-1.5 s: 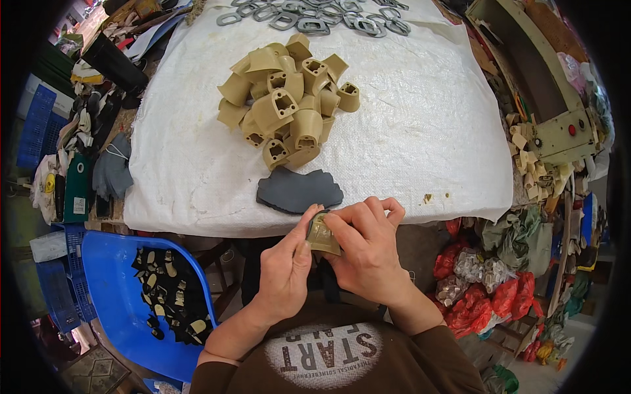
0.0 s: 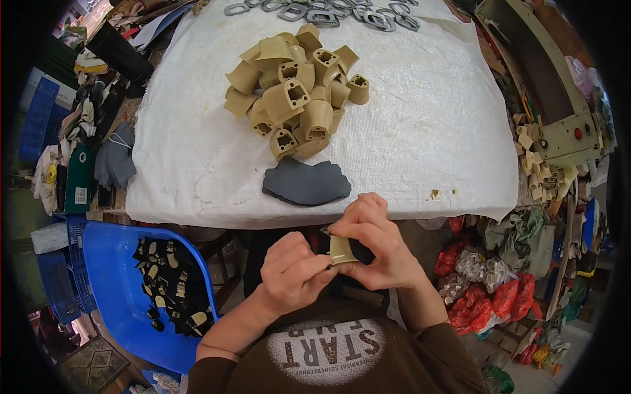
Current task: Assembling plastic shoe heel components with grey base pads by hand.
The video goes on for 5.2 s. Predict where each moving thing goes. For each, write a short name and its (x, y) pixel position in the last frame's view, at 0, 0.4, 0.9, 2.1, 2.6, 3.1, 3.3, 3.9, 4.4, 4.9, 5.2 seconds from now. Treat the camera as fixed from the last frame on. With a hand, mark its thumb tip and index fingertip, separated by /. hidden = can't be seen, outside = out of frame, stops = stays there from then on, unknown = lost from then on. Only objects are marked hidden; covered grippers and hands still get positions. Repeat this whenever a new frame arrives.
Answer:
tan plastic shoe heel: (341, 250) (332, 252) (325, 244) (332, 243) (328, 240) (341, 245) (336, 242) (343, 256) (338, 249) (333, 246) (320, 226)
grey heel cover piece: (359, 249) (324, 236) (340, 233) (340, 231) (334, 237) (352, 241) (323, 235) (332, 246) (330, 242) (323, 236) (319, 220)
left hand: (341, 268)/(327, 260) (329, 260)/(332, 235) (324, 250)/(324, 225) (330, 242)/(331, 205) (313, 218)/(346, 220) (321, 250)/(345, 222) (325, 242)/(340, 214) (339, 268)/(346, 224) (342, 263)/(344, 226) (327, 236)/(333, 218) (333, 239)/(309, 193)
right hand: (334, 266)/(335, 238) (337, 262)/(327, 239) (350, 240)/(348, 225) (342, 256)/(328, 210) (336, 260)/(330, 246) (343, 264)/(333, 224) (336, 263)/(330, 224) (343, 227)/(333, 227) (342, 236)/(321, 234) (340, 238)/(325, 220) (339, 242)/(348, 200)

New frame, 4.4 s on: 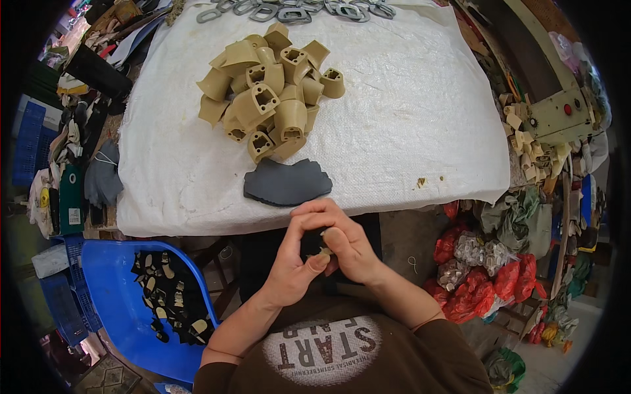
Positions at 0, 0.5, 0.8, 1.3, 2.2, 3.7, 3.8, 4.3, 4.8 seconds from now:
tan plastic shoe heel: (321, 247) (317, 244) (302, 226) (320, 232) (322, 240) hidden hidden hidden hidden
grey heel cover piece: (313, 241) (306, 236) (301, 220) (309, 224) (316, 225) hidden hidden hidden hidden
grey heel cover piece: (287, 181) (287, 181) (287, 181) (287, 181) (287, 181) (287, 181) (277, 182) (278, 174) (275, 192)
left hand: (324, 262)/(327, 223) (310, 236)/(315, 216) (317, 238)/(288, 193) (313, 239)/(312, 202) (311, 236)/(320, 213) (141, 273)/(126, 266) (162, 251)/(149, 239) (288, 212)/(291, 201) (285, 210)/(290, 194)
right hand: (323, 234)/(304, 233) (323, 236)/(306, 219) (322, 240)/(327, 198) (330, 236)/(318, 201) (342, 228)/(305, 220) (306, 197)/(303, 181) (298, 194)/(299, 184) (306, 178)/(307, 177) (313, 198)/(313, 189)

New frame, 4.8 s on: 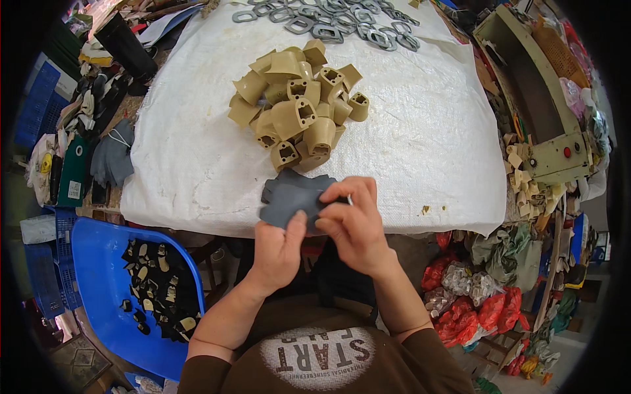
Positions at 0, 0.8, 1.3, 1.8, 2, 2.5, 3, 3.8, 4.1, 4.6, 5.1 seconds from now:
tan plastic shoe heel: (319, 137) (320, 136) (380, 174) (383, 175) (389, 188) (328, 252) (326, 245) (326, 237) (333, 245) (331, 251) (337, 254)
grey heel cover piece: (294, 202) (286, 179) (298, 179) (289, 179) (288, 196) (287, 228) (289, 237) (317, 221) (313, 245) (344, 251) (350, 255)
left hand: (303, 220)/(309, 205) (285, 186)/(297, 178) (298, 188)/(307, 178) (286, 187)/(307, 179) (282, 204)/(304, 189) (297, 237)/(318, 207) (299, 244)/(316, 213) (330, 257)/(314, 210) (303, 242)/(323, 226) (320, 248)/(327, 231) (334, 266)/(323, 259)
right hand: (331, 213)/(334, 204) (324, 153)/(335, 122) (380, 160)/(383, 162) (386, 179)/(393, 164) (377, 202)/(395, 176) (318, 270)/(340, 237) (318, 261)/(336, 228) (327, 253)/(330, 230) (327, 263)/(337, 231) (324, 271)/(329, 239) (322, 271)/(334, 240)

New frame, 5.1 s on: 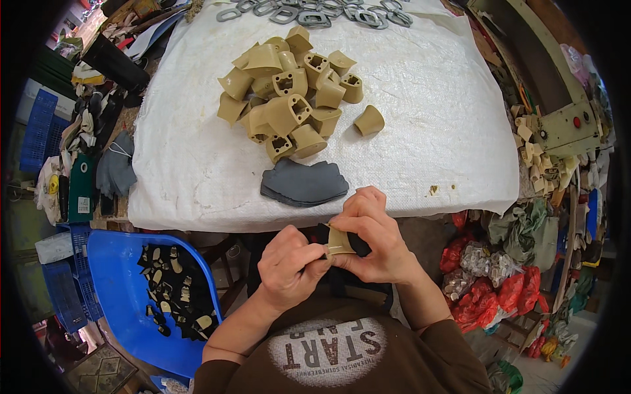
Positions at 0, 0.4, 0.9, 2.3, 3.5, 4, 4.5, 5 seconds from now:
tan plastic shoe heel: (339, 243) (337, 246) (313, 233) (326, 246) (329, 243) (321, 246) (337, 255) (336, 244)
grey heel cover piece: (357, 243) (332, 223) (329, 220) (332, 231) (342, 242) (308, 238) (324, 248) (322, 239)
left hand: (337, 256)/(325, 250) (323, 255)/(323, 232) (317, 240)/(316, 212) (323, 243)/(329, 198) (326, 256)/(326, 193) (321, 245)/(328, 221) (340, 274)/(344, 229) (345, 259)/(338, 214)
right hand: (326, 262)/(335, 229) (335, 260)/(331, 235) (345, 240)/(355, 210) (337, 262)/(321, 223) (338, 267)/(326, 224) (324, 271)/(306, 225) (340, 223)/(323, 227) (342, 231)/(315, 223)

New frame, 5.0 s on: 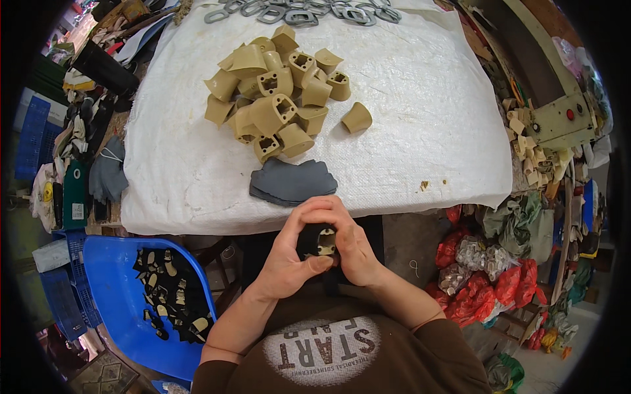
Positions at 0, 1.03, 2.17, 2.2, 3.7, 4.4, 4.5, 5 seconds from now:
tan plastic shoe heel: (324, 242) (331, 216) (320, 241) (318, 240) hidden hidden hidden hidden
grey heel cover piece: (311, 238) (319, 214) (320, 225) (319, 223) hidden hidden hidden hidden
tan plastic shoe heel: (356, 118) (356, 118) (356, 118) (356, 118) (356, 118) (356, 118) (356, 118) (361, 164)
grey heel cover piece: (293, 181) (293, 181) (293, 181) (293, 181) (281, 177) (283, 192) (275, 194) (273, 200)
left hand: (333, 257)/(327, 212) (315, 237)/(304, 191) (309, 234)/(322, 209) (307, 233)/(321, 209) (292, 213)/(297, 201) (280, 203)/(291, 183) (272, 203)/(285, 183) (251, 204)/(279, 186)
right hand: (330, 230)/(303, 222) (341, 217)/(329, 190) (337, 223)/(308, 223) (336, 224)/(308, 223) (316, 168)/(315, 167) (380, 125)/(378, 121) (373, 120)/(373, 116) (359, 166)/(361, 146)

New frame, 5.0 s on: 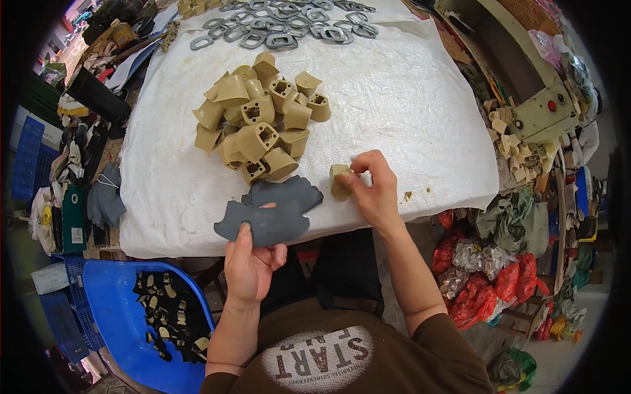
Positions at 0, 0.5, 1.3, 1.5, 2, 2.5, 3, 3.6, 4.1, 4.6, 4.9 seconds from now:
tan plastic shoe heel: (341, 182) (344, 220) (295, 257) (298, 250) (301, 245) (303, 263) (311, 255) (301, 264) (292, 255) (277, 242) (284, 252)
grey heel cover piece: (261, 223) (264, 231) (265, 250) (273, 243) (296, 228) (291, 255) (328, 252) (294, 251) (306, 244) (292, 249) (311, 253)
left hand: (241, 227)/(266, 209) (255, 235)/(270, 210) (272, 257)/(290, 221) (264, 254)/(283, 224) (302, 265)/(290, 224) (302, 262)/(321, 252) (304, 275)/(298, 258) (301, 274)/(302, 254) (299, 264)/(296, 238) (285, 248)/(282, 233) (280, 252)/(280, 219)
right hand: (342, 183)/(342, 164) (338, 238)/(349, 195) (298, 271)/(308, 238) (301, 265)/(310, 237) (313, 257)/(308, 238) (308, 280)/(302, 252) (307, 274)/(311, 241) (312, 275)/(302, 255) (316, 248)/(312, 242) (303, 268)/(292, 242) (323, 256)/(312, 227)

